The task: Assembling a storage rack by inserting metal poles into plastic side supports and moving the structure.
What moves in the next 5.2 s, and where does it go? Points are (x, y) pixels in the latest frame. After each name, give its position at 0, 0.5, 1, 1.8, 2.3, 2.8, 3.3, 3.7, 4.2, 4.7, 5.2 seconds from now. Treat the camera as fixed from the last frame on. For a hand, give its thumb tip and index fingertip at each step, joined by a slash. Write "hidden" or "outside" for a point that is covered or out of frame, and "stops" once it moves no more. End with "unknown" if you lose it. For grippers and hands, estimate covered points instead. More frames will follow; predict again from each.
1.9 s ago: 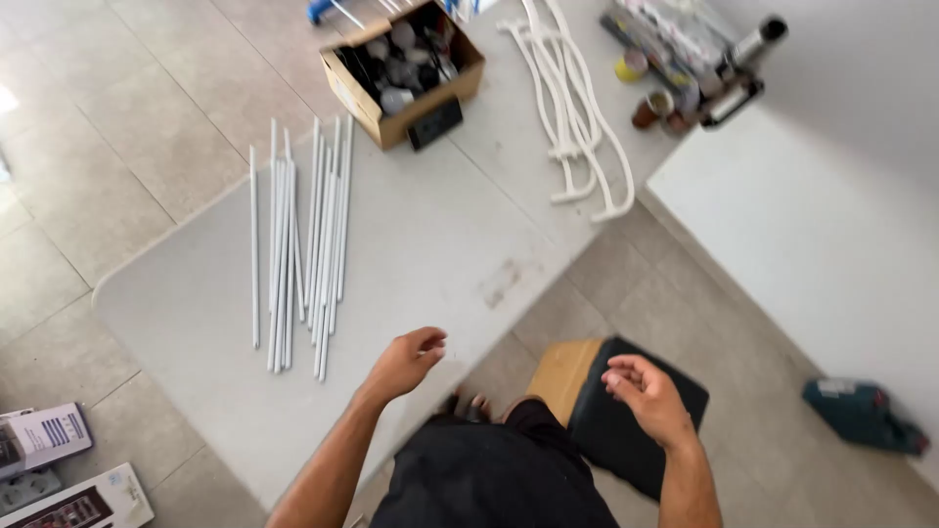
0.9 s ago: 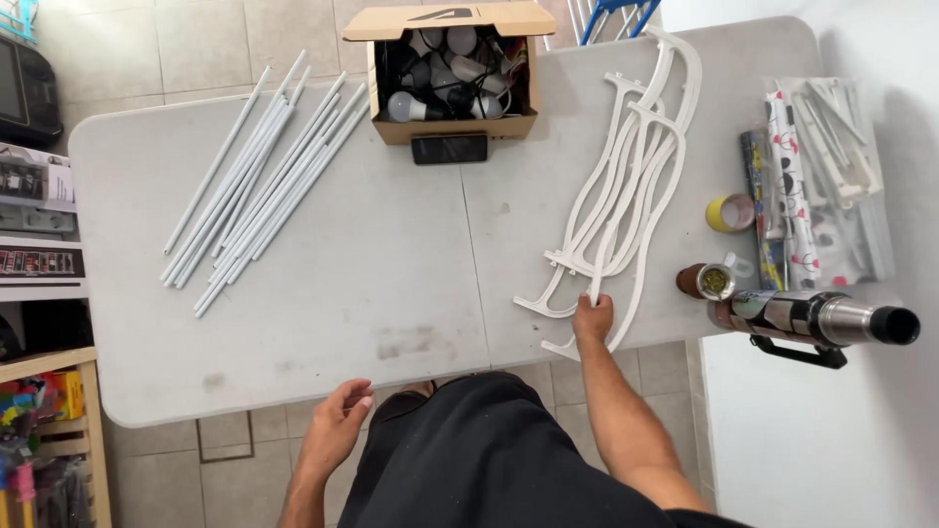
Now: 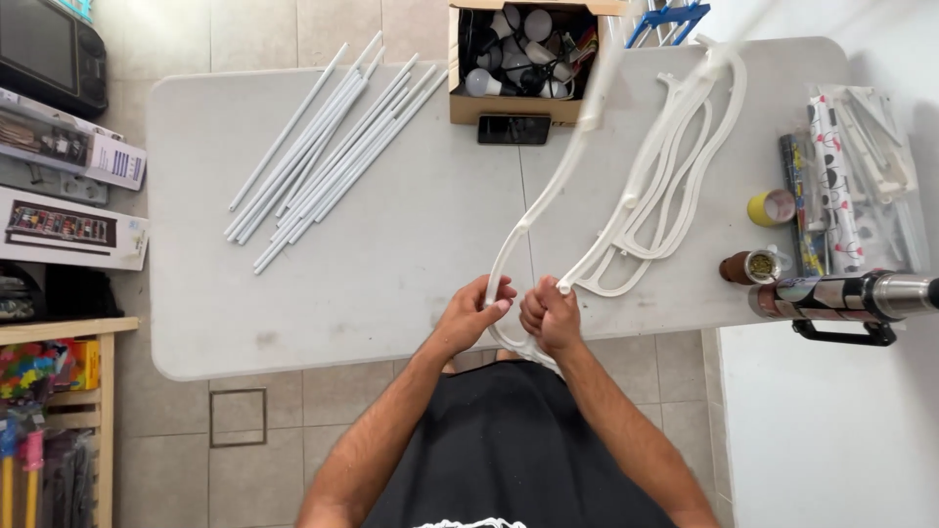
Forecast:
white plastic side support: (609, 176) (443, 281) (398, 332) (464, 293) stops
white plastic side support: (653, 191) (653, 191) (661, 183) (693, 188) (688, 195) stops
steel thermos with handle: (844, 298) (844, 298) (844, 298) (844, 298) (844, 298) (858, 299) (856, 304) (849, 333) (850, 331) (839, 331) (841, 327)
left hand: (508, 306)/(509, 281) (377, 287)/(380, 284) (327, 373)/(330, 371) (404, 319)/(405, 319) (419, 322)/(425, 329) (437, 357)/(429, 362) (511, 380)/(503, 381) (527, 376)/(520, 377) (525, 376)/(518, 376) (522, 381)/(510, 383) (522, 385)/(510, 386)
right hand: (547, 273)/(548, 306) (534, 307)/(550, 307) (582, 301)/(579, 268) (637, 322)/(637, 315) (639, 389)/(642, 385) (887, 336)/(897, 335) (877, 324)/(871, 348) (860, 329)/(887, 365) (852, 326)/(882, 361) (841, 327)/(862, 361) (842, 320)/(862, 355)

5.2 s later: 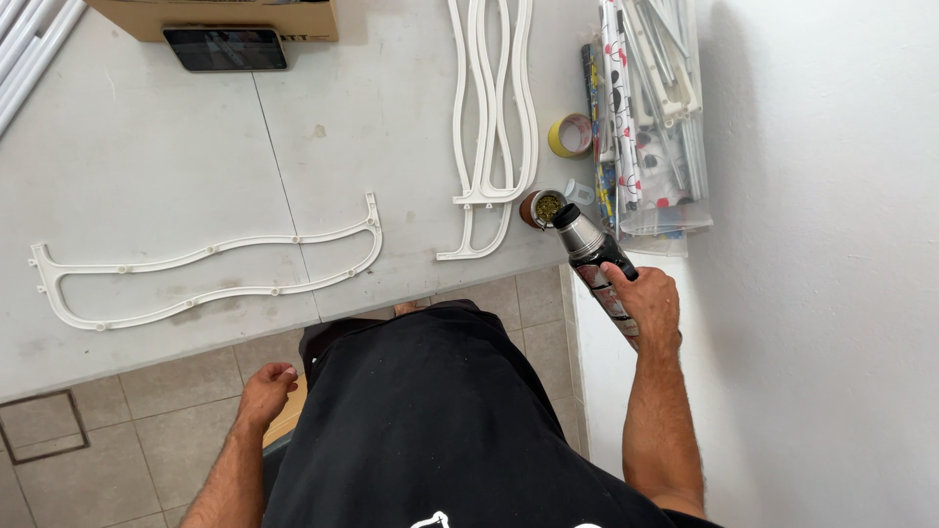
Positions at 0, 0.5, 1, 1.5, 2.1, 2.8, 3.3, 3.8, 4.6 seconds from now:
right hand: (604, 263)/(622, 297) (606, 262)/(625, 294) (599, 261)/(620, 291) (597, 260)/(619, 289) (599, 260)/(622, 288) (597, 260)/(621, 288) (596, 259)/(621, 286) (595, 264)/(618, 292) (627, 281)/(621, 294)

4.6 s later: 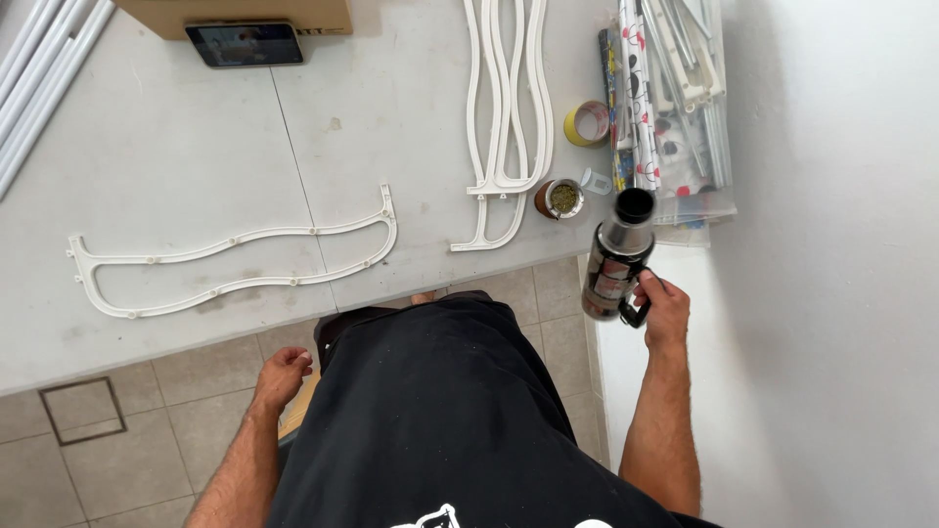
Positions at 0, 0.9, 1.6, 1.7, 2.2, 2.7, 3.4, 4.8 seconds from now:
steel thermos with handle: (618, 257) (641, 225) stops
brown mate cup with straw: (559, 198) (559, 198) (559, 198) (559, 198) (540, 201) (326, 329) outside (180, 365)
left hand: (308, 356)/(305, 355) (308, 351)/(303, 350) (299, 351)/(295, 350) (299, 355)/(295, 354) (295, 383)/(294, 384) (236, 354)/(245, 353) (188, 384)/(197, 385) (203, 412)/(213, 301)
right hand: (644, 274)/(638, 287) (646, 260)/(631, 260) (550, 224)/(569, 174) (549, 217)/(568, 169) (540, 224)/(550, 174) (334, 369)/(376, 261) outside (234, 419)/(231, 243)

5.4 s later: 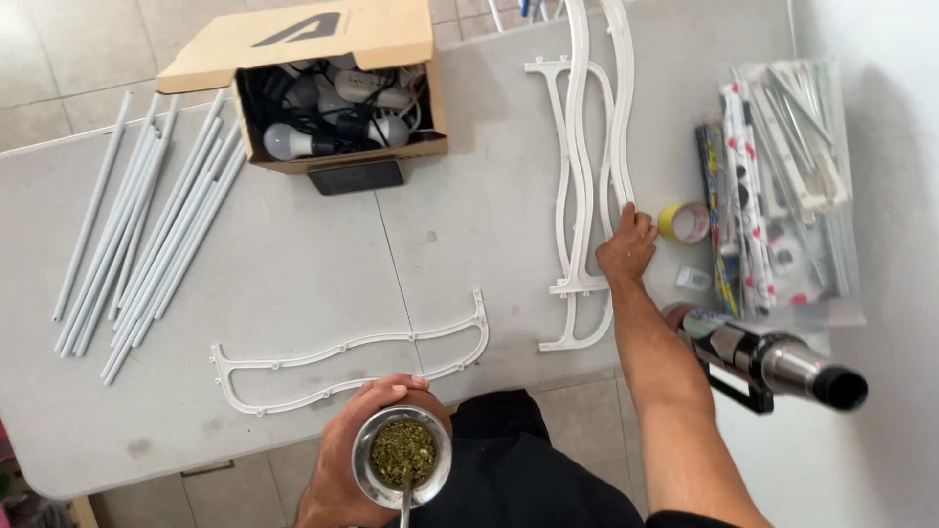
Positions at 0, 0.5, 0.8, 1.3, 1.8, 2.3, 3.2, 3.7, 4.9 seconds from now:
white plastic side support: (600, 147) (530, 120) (525, 123) (534, 129) stops
brown mate cup with straw: (402, 447) (391, 442) (370, 483) outside outside outside outside (610, 386) (656, 329)
left hand: (433, 492)/(406, 389) (421, 484)/(386, 385) (396, 517)/(358, 432) outside outside outside outside outside/(475, 495) (205, 328)/(205, 322)
right hand: (614, 248)/(629, 206) (576, 210)/(579, 165) (538, 253)/(563, 208) outside/(358, 509) outside outside outside (594, 400)/(638, 379) (490, 436)/(504, 418)

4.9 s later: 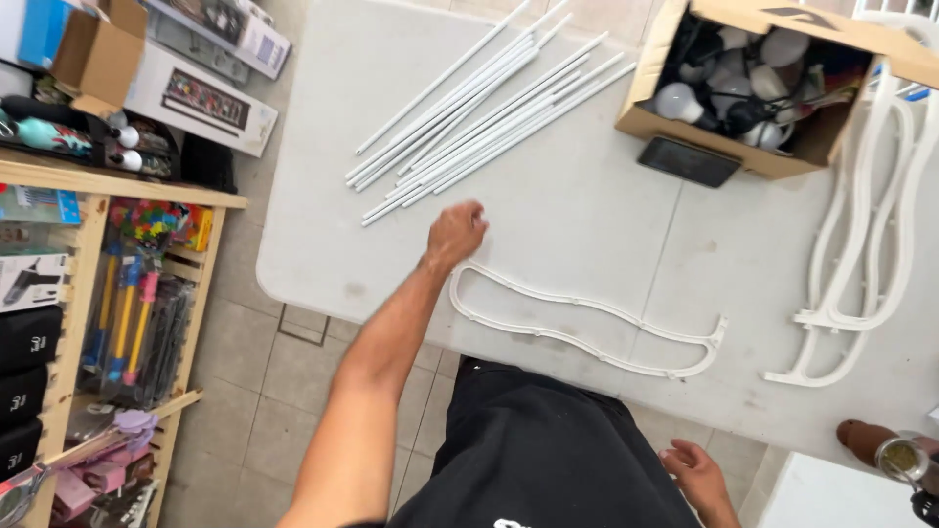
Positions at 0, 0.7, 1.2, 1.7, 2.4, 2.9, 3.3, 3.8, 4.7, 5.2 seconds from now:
white plastic side support: (584, 323) (584, 323) (584, 323) (584, 323) (584, 323) (584, 323) (567, 313) (558, 307) (554, 306) (543, 307)
bunch of white metal poles: (499, 141) (496, 142) (527, 136) (420, 180) (625, 360) (447, 230) (484, 208) (477, 203) stops
white metal pole: hidden hidden hidden hidden (759, 482) (536, 482) (476, 358) (456, 355) (509, 284) (507, 284)
left hand: (484, 221)/(480, 216) (463, 178)/(465, 160) (477, 196)/(474, 184) (444, 229)/(443, 211) (544, 456)/(539, 446) (437, 304)/(431, 299) (458, 281)/(458, 278) (454, 276)/(452, 276) stops
right hand: (663, 452)/(671, 443) (621, 511)/(631, 514) (619, 498)/(632, 505) (646, 483)/(645, 475) (621, 392)/(598, 376) (542, 371)/(530, 394) (494, 306)/(490, 337) (476, 305)/(483, 332) (506, 263)/(499, 290) (499, 263)/(495, 283)

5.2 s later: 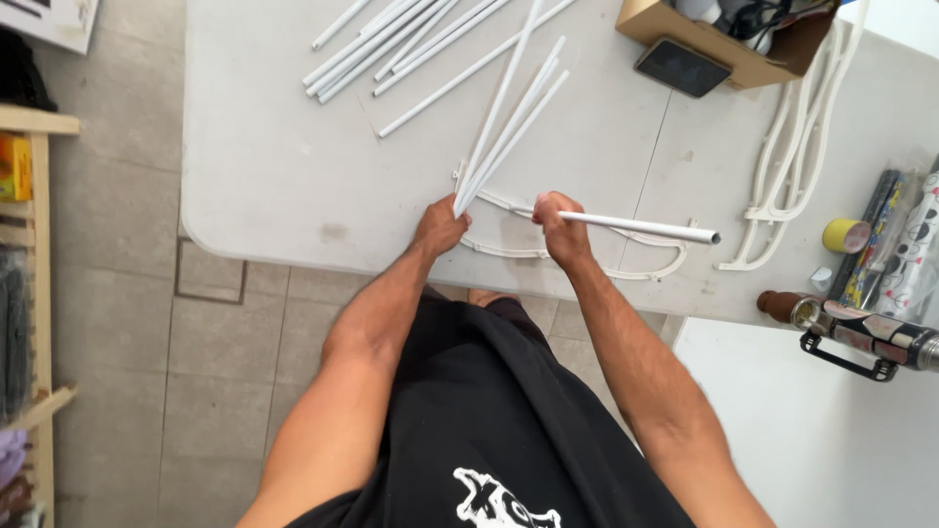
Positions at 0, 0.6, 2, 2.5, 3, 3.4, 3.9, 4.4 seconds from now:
white plastic side support: (569, 239) (581, 262) (576, 236) (574, 235) (575, 235) (573, 234) (580, 246) (580, 246)
bunch of white metal poles: (502, 135) (484, 187) (500, 145) (502, 142) (501, 140) (499, 141) (482, 153) (697, 392)
white metal pole: hidden (511, 190) (551, 346) (547, 358) (559, 312) (562, 306) (546, 305) (546, 305)
left hand: (465, 214)/(463, 214) (471, 269)/(467, 265) (470, 219)/(469, 218) (470, 218)/(468, 217) (471, 218)/(468, 217) (469, 218)/(465, 216) (463, 213)/(454, 216) (557, 468)/(513, 429)
right hand: (542, 198)/(536, 220) (457, 244)/(462, 253) (515, 304)/(523, 327) (506, 314)/(522, 337) (513, 269)/(517, 302) (514, 261)/(516, 293) (518, 312)/(529, 263) (650, 457)/(664, 378)

